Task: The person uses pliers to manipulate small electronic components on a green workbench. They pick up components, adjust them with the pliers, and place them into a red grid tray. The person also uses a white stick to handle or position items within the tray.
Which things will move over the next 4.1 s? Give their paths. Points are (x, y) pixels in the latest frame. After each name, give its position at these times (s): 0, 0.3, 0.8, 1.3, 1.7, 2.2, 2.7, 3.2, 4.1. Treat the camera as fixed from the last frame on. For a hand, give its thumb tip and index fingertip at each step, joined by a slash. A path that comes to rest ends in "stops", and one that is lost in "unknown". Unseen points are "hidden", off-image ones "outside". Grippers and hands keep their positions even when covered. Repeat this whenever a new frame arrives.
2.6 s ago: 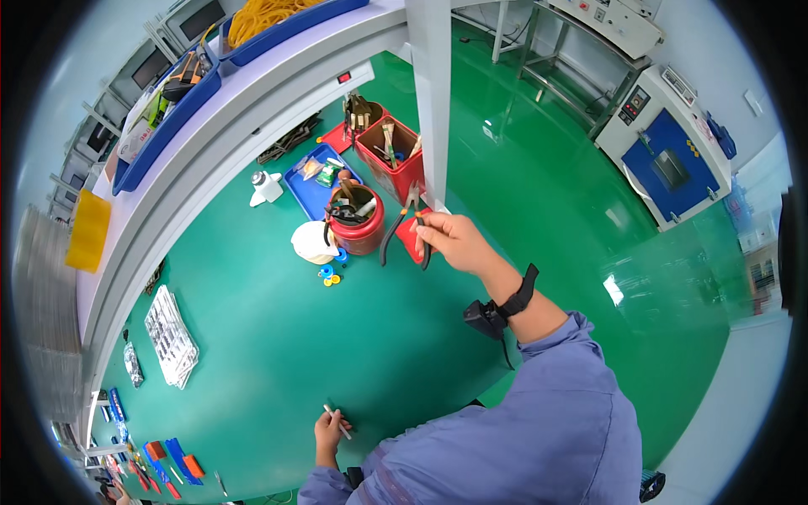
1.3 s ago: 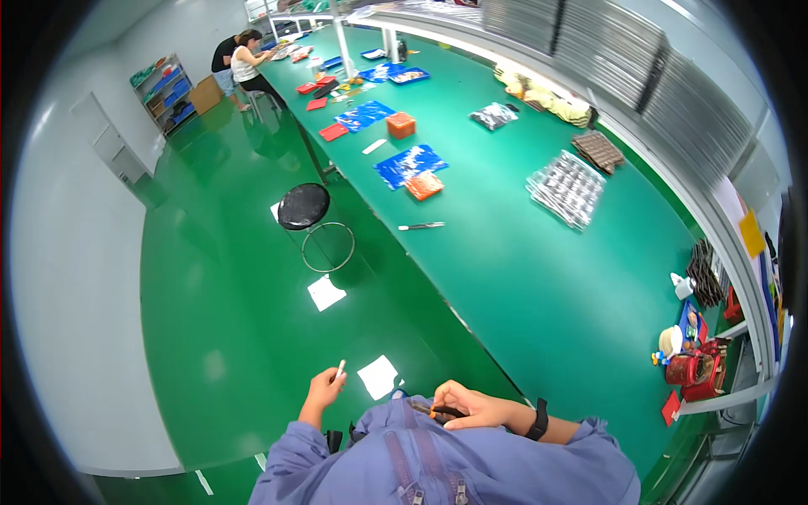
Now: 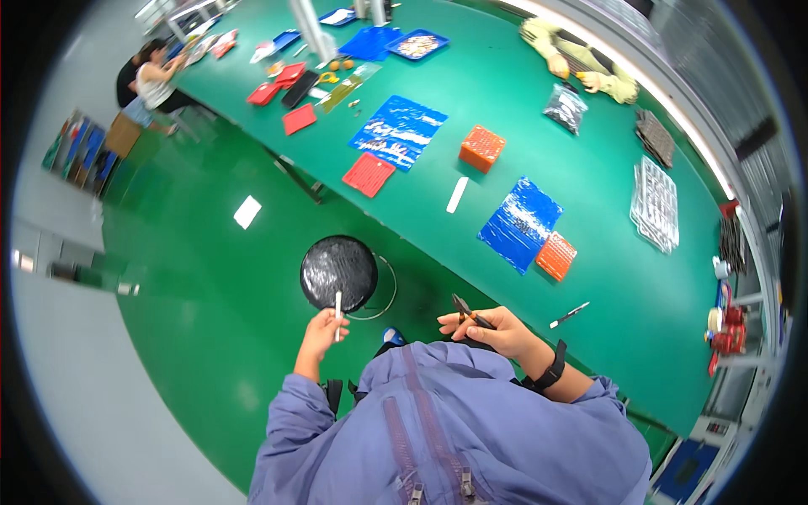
black and orange handled pliers: (470, 314) (509, 305) (510, 263) (485, 215) (470, 190) (429, 142) (414, 134) (426, 145) (404, 132)
thin white stick: (338, 316) (400, 222) (437, 172) stops
small black and brass component: (355, 111) (355, 111) (355, 111) (355, 111) (354, 112) (343, 109) (370, 96) (379, 105) (373, 102)
left hand: (340, 317)/(343, 314) (405, 234)/(399, 234) (430, 197)/(421, 191) (354, 125)/(353, 121) (356, 119)/(354, 119) (348, 138)/(348, 126) (367, 129)/(368, 124) (379, 137)/(381, 129) (371, 142)/(364, 124)
right hand: (468, 330)/(455, 335) (498, 317)/(492, 316) (500, 271)/(497, 272) (476, 220)/(475, 222) (462, 196)/(461, 196) (426, 149)/(428, 146) (423, 146)/(426, 136) (429, 155)/(433, 150) (428, 142)/(431, 133)

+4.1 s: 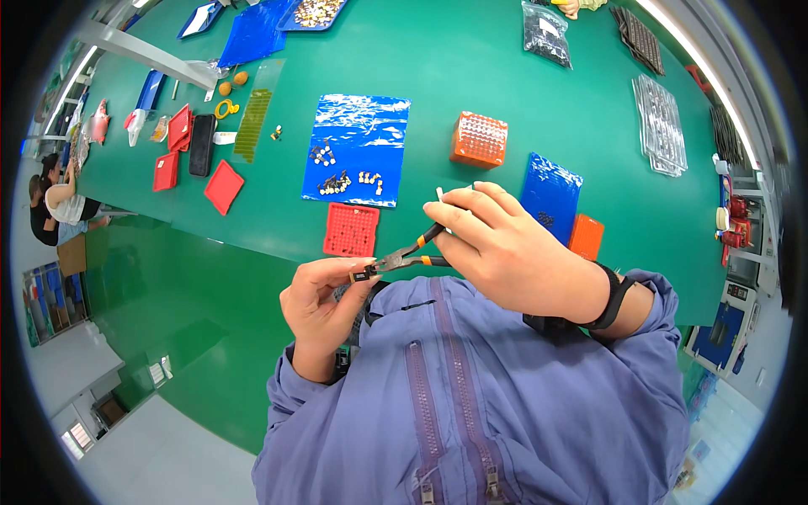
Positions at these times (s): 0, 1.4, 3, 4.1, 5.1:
black and orange handled pliers: (415, 254) (411, 255) (388, 229) (388, 233) (390, 237)
small black and brass component: (362, 274) (373, 272) (350, 228) (354, 230) (357, 233)
left hand: (370, 278)/(348, 263) (373, 275)/(347, 271) (346, 234)/(348, 224) (353, 238)/(350, 225) (356, 238)/(351, 218)
right hand: (460, 261)/(457, 242) (446, 269)/(434, 238) (400, 242)/(389, 223) (397, 245)/(389, 231) (397, 250)/(389, 237)

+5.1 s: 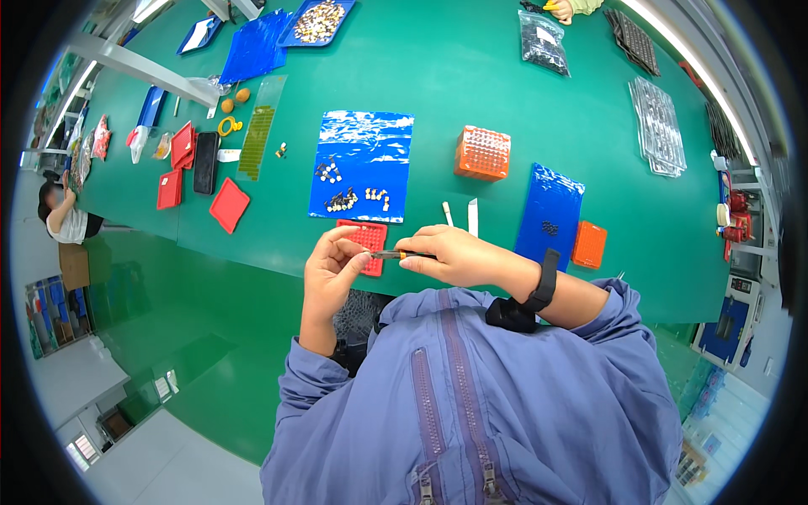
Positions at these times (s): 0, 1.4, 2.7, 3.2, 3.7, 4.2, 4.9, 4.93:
black and orange handled pliers: (400, 254) (402, 257) (370, 250) (367, 248) (352, 227) hidden hidden hidden
small black and brass component: (369, 252) (371, 255) (334, 173) hidden hidden hidden hidden hidden
left hand: (366, 256)/(360, 236) (368, 264)/(367, 248) (343, 175)/(339, 175) (337, 175)/(329, 165) (335, 207)/(340, 200) (347, 215)/(348, 213) (374, 210)/(377, 202) (373, 211)/(376, 201)
right hand: (407, 266)/(399, 253) (410, 264)/(402, 258) (385, 253)/(375, 243) (381, 255)/(382, 252) (366, 244)/(370, 242) (369, 232)/(371, 227) (408, 232)/(407, 224) (407, 231)/(407, 223)

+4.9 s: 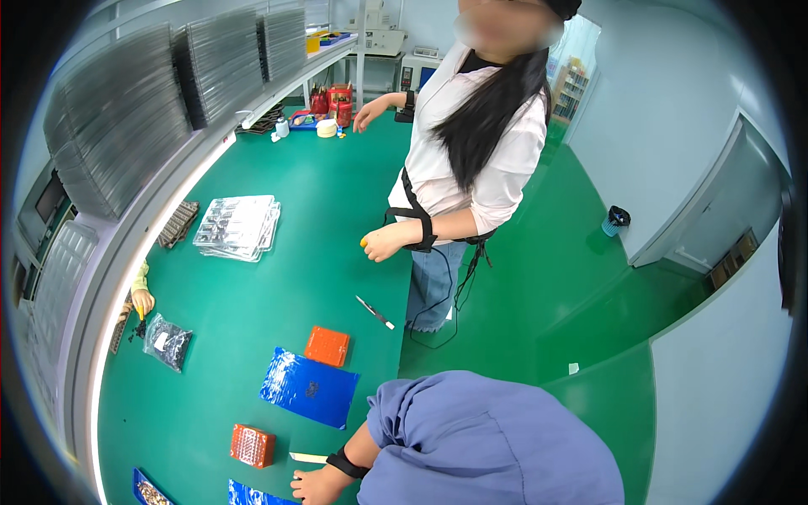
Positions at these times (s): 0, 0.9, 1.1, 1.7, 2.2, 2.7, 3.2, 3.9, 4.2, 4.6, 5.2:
black and orange handled pliers: hidden (355, 273) (364, 272) (333, 290) (287, 331) (286, 340) (296, 475) (301, 484) (302, 488) stops
right hand: (320, 503)/(314, 502) (358, 269)/(349, 275) (368, 267)/(360, 272) (335, 289)/(329, 296) (289, 324)/(286, 330) (286, 335)/(282, 339) (305, 481)/(303, 478) (310, 489)/(309, 483) (312, 493)/(312, 487) (313, 491)/(313, 486) (318, 496)/(319, 488)

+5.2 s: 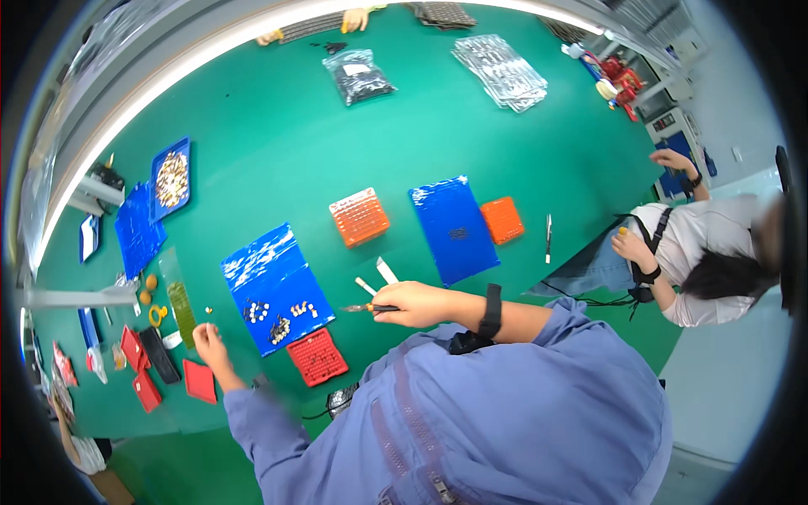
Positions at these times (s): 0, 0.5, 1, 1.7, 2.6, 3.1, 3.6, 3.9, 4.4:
black and orange handled pliers: (370, 307) (361, 317) (391, 307) (382, 323) (377, 320) (375, 323) (379, 326) stops
small black and brass component: (210, 328) (287, 335) (353, 329) (355, 348) (352, 342) (356, 344) (363, 348) stops
left hand: (206, 329)/(206, 329) (281, 341)/(283, 332) (346, 334)/(342, 324) (359, 348)/(346, 340) (351, 344)/(340, 337) (357, 345)/(347, 340) (363, 350)/(352, 346) (365, 354)/(353, 352) (360, 355)/(350, 353)
right hand: (377, 323)/(383, 316) (372, 331)/(375, 322) (408, 322)/(404, 309) (414, 319)/(406, 313) (411, 316)/(403, 306) (412, 319)/(403, 304) (410, 324)/(407, 313) stops

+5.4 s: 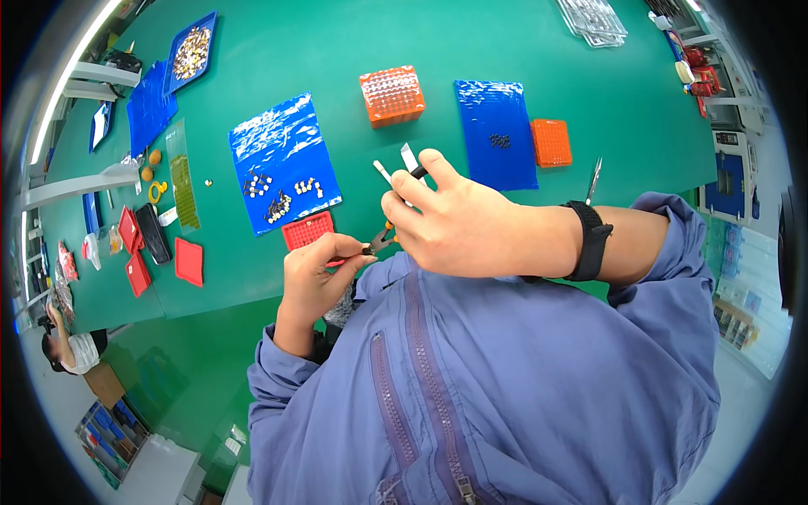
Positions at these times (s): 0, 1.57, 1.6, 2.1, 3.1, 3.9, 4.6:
black and orange handled pliers: (389, 231) (372, 213) (373, 212) (369, 218) (377, 228) stops
small black and brass component: (366, 251) (336, 228) (335, 227) (339, 233) (341, 240) (337, 239) (338, 234)
left hand: (368, 258)/(355, 250) (333, 235)/(333, 230) (333, 236)/(329, 227) (332, 237)/(335, 232) (336, 248)/(333, 235) (334, 240)/(332, 235) (338, 248)/(332, 229)
right hand: (427, 237)/(426, 218) (390, 231)/(393, 210) (391, 233)/(394, 213) (387, 236)/(392, 215) (380, 247)/(393, 241) (380, 249)/(393, 241) (376, 243)/(394, 243)

